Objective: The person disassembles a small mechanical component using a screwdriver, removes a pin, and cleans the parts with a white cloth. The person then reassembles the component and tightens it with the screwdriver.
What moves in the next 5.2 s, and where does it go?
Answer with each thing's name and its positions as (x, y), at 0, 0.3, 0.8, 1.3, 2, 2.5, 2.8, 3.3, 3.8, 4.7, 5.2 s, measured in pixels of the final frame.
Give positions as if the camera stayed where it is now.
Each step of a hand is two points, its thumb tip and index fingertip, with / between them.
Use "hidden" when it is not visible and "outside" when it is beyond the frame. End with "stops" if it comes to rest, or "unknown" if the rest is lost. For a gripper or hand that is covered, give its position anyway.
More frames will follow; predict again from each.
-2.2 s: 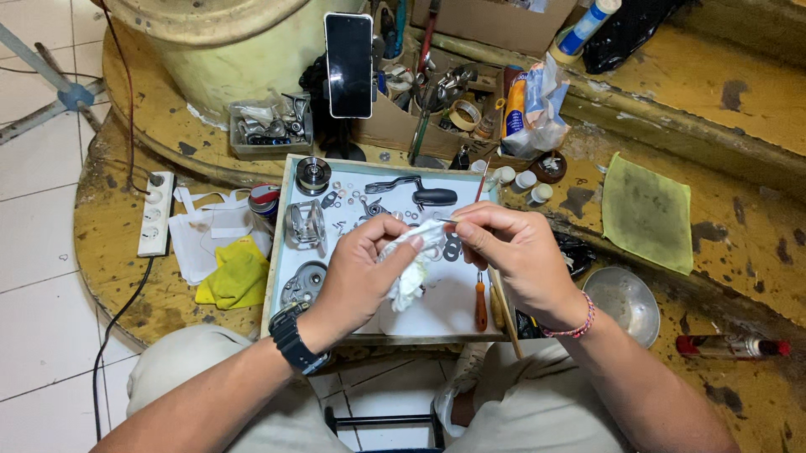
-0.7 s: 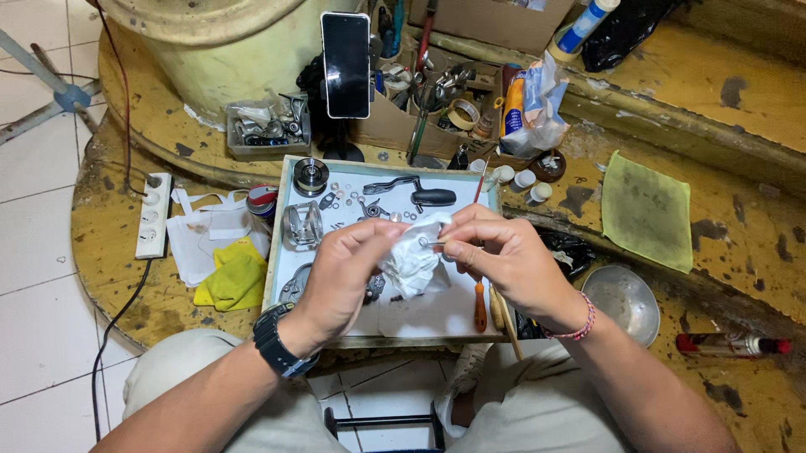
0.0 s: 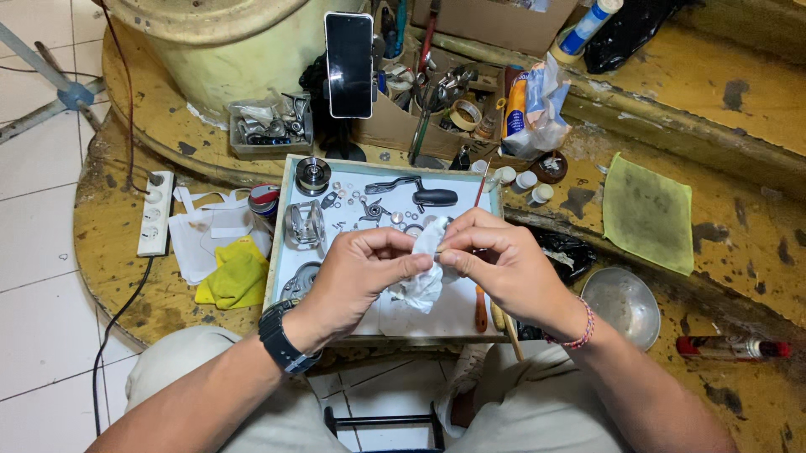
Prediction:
white cleaning cloth: (423, 269) (413, 264) (407, 265) (419, 264) (401, 247) (416, 254) (418, 252) (421, 255) (419, 250) (414, 260) (417, 267)
metal tweezers: (449, 241) (452, 238) (447, 229) (454, 221) (446, 258) hidden hidden hidden hidden (461, 250) (450, 256)
tiny metal bearing: hidden hidden (435, 227) (446, 212) hidden hidden hidden hidden hidden (414, 234) hidden
left hand: (434, 255)/(431, 250) (412, 243)/(406, 253) (407, 234)/(407, 248) (410, 237)/(410, 246) (387, 214)/(389, 227) (405, 222)/(395, 240) (407, 223)/(401, 239) (409, 224)/(402, 241) (411, 225)/(405, 241) (399, 223)/(411, 237) (405, 231)/(421, 244)
right hand: (443, 251)/(436, 256) (453, 241)/(442, 232) (455, 231)/(445, 228) (460, 218)/(447, 217) (473, 227)/(468, 224) outside outside outside unknown

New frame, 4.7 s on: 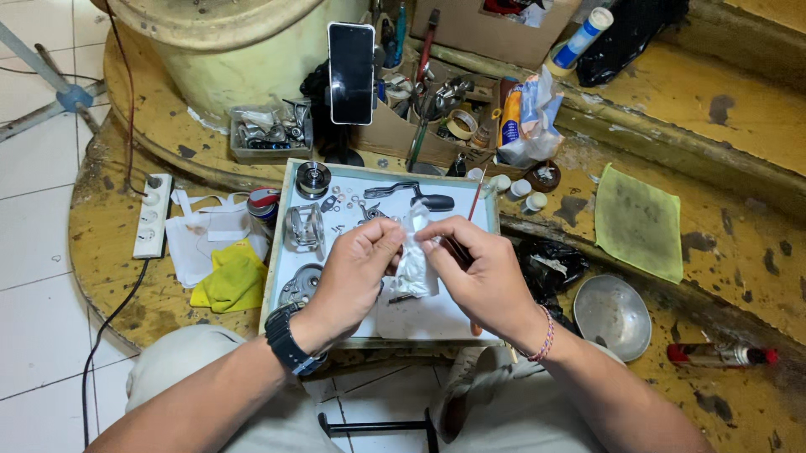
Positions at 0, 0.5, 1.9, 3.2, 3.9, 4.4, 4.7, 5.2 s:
white cleaning cloth: (413, 262) (413, 266) (402, 286) (406, 282) (402, 278) (362, 214) (287, 189) (266, 209)
metal tweezers: (458, 252) (445, 254) (450, 250) (466, 242) (461, 247) (465, 216) (407, 224) hidden
left hand: (399, 225)/(410, 239) (404, 233)/(419, 246) (420, 240)/(424, 240) (412, 244)/(417, 256) (412, 256)/(417, 252) (350, 188)/(362, 176) (281, 148)/(288, 139) (282, 158)/(289, 149)
right hand: (428, 245)/(417, 239) (415, 252)/(410, 239) (425, 237)/(415, 234) (439, 228)/(431, 245) (425, 249)/(422, 248) (447, 213)/(439, 216) (404, 228)/(405, 226) (361, 230)/(372, 229)

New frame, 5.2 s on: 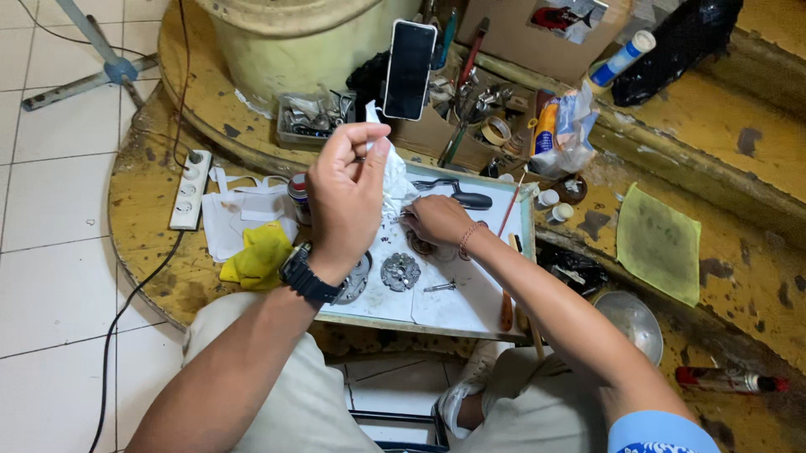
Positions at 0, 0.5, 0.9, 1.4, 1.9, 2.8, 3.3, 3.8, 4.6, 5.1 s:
white cleaning cloth: (393, 176) (395, 181) (467, 235) (515, 301) (506, 301) (486, 309) stops
metal tweezers: hidden hidden hidden hidden (525, 268) (509, 308) stops
small metal shaft component: (440, 287) (440, 287) (440, 287) (453, 289) (455, 276) (474, 237) (486, 240) (496, 239) (491, 247) (477, 244)
left hand: (379, 139)/(386, 131) (382, 142)/(388, 134) (452, 204)/(456, 190) (446, 299)/(435, 291) (451, 282)/(442, 282) (482, 253)/(482, 243) (482, 247)/(481, 227) (452, 286)/(455, 296) (441, 259)/(440, 274) (487, 251)/(487, 231)
right hand: (407, 220)/(415, 221) (412, 215)/(418, 218) (461, 232)/(453, 202) (505, 297)/(511, 296) (508, 286)/(497, 271) (504, 281)/(510, 281) (506, 249)/(493, 249) (517, 237)/(511, 243) (512, 244)/(507, 257) (491, 249)/(485, 265)

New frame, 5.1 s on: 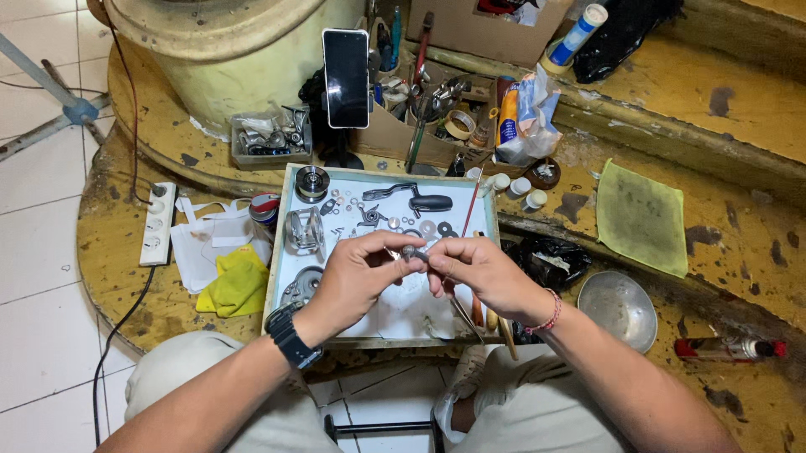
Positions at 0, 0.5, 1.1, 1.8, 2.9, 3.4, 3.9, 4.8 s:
small metal shaft component: (417, 254) (422, 262) (438, 270) (441, 271) (436, 273) (437, 273) (436, 273) (417, 261)
left hand: (422, 261)/(422, 240) (430, 269)/(428, 252) (435, 288)/(426, 259) (429, 288)/(414, 265) (429, 291)/(412, 270) (430, 291)/(413, 269) (431, 291)/(414, 268) (419, 270)/(431, 271)
right hand: (430, 257)/(427, 275) (439, 272)/(430, 273) (456, 278)/(458, 268) (465, 272)/(462, 270) (451, 280)/(452, 270) (457, 277)/(454, 271) (459, 273)/(451, 275) (472, 291)/(479, 293)

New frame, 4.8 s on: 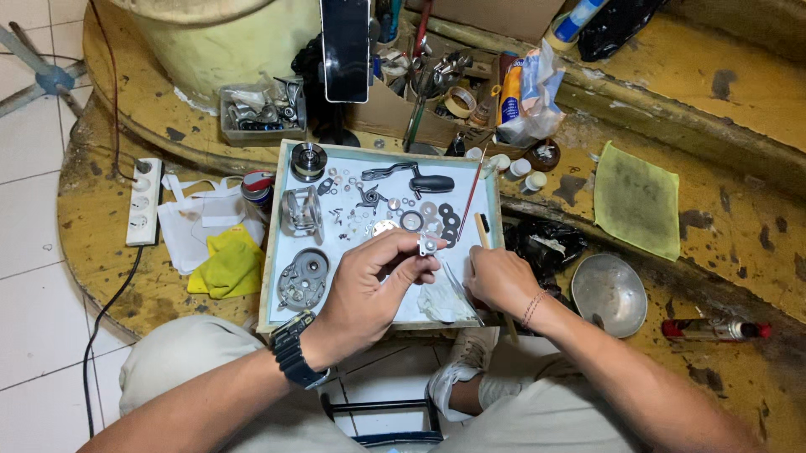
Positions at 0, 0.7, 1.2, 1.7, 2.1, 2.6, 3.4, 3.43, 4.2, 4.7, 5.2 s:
small metal shaft component: (427, 245) (406, 264) (389, 266) (394, 267) (394, 267) (395, 269) (397, 272) (396, 271) (403, 263) (405, 258) (406, 258)
yellow-orange handled screwdriver: hidden (492, 230) (437, 273) (438, 272) (455, 272) (449, 273) (433, 277) (433, 276) (458, 272) (464, 266) (462, 262)
left hand: (430, 254)/(442, 255) (400, 267)/(416, 270) (381, 267)/(393, 260) (384, 269)/(394, 262) (386, 269)/(396, 262) (386, 268)/(395, 269) (379, 266)/(393, 272) (380, 266)/(393, 273) (389, 262)/(402, 258) (393, 259)/(406, 250) (397, 258)/(406, 251)
right hand: (472, 274)/(479, 275) (500, 241)/(487, 224) (455, 280)/(447, 261) (455, 277)/(444, 261) (465, 274)/(443, 263) (456, 277)/(440, 265) (454, 283)/(442, 270) (456, 284)/(441, 270) (460, 278)/(466, 270) (454, 281)/(464, 256) (454, 271)/(474, 261)

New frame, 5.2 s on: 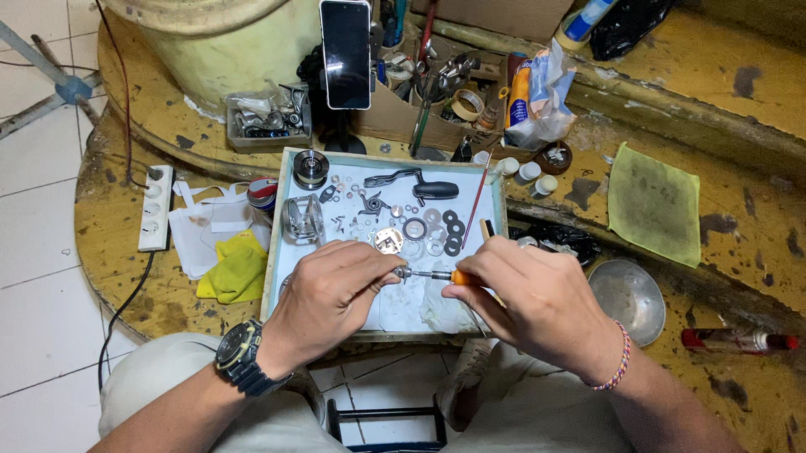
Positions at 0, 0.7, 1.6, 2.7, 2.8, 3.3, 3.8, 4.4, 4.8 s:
small metal shaft component: (402, 272) (403, 263) stops
yellow-orange handled screwdriver: (460, 277) (461, 270) (460, 257) (446, 257) (452, 258) (443, 256) (441, 257) (450, 263) (450, 264)
left hand: (392, 272)/(401, 265) (396, 268)/(403, 257) (396, 252)/(411, 250) stops
right hand: (450, 287)/(471, 276) (451, 278)/(468, 266) (452, 264)/(455, 254) (447, 265)/(443, 255) (447, 272)/(443, 252) (448, 265)/(438, 251) (449, 263)/(448, 258) (456, 264)/(432, 259) (453, 266)/(431, 261)

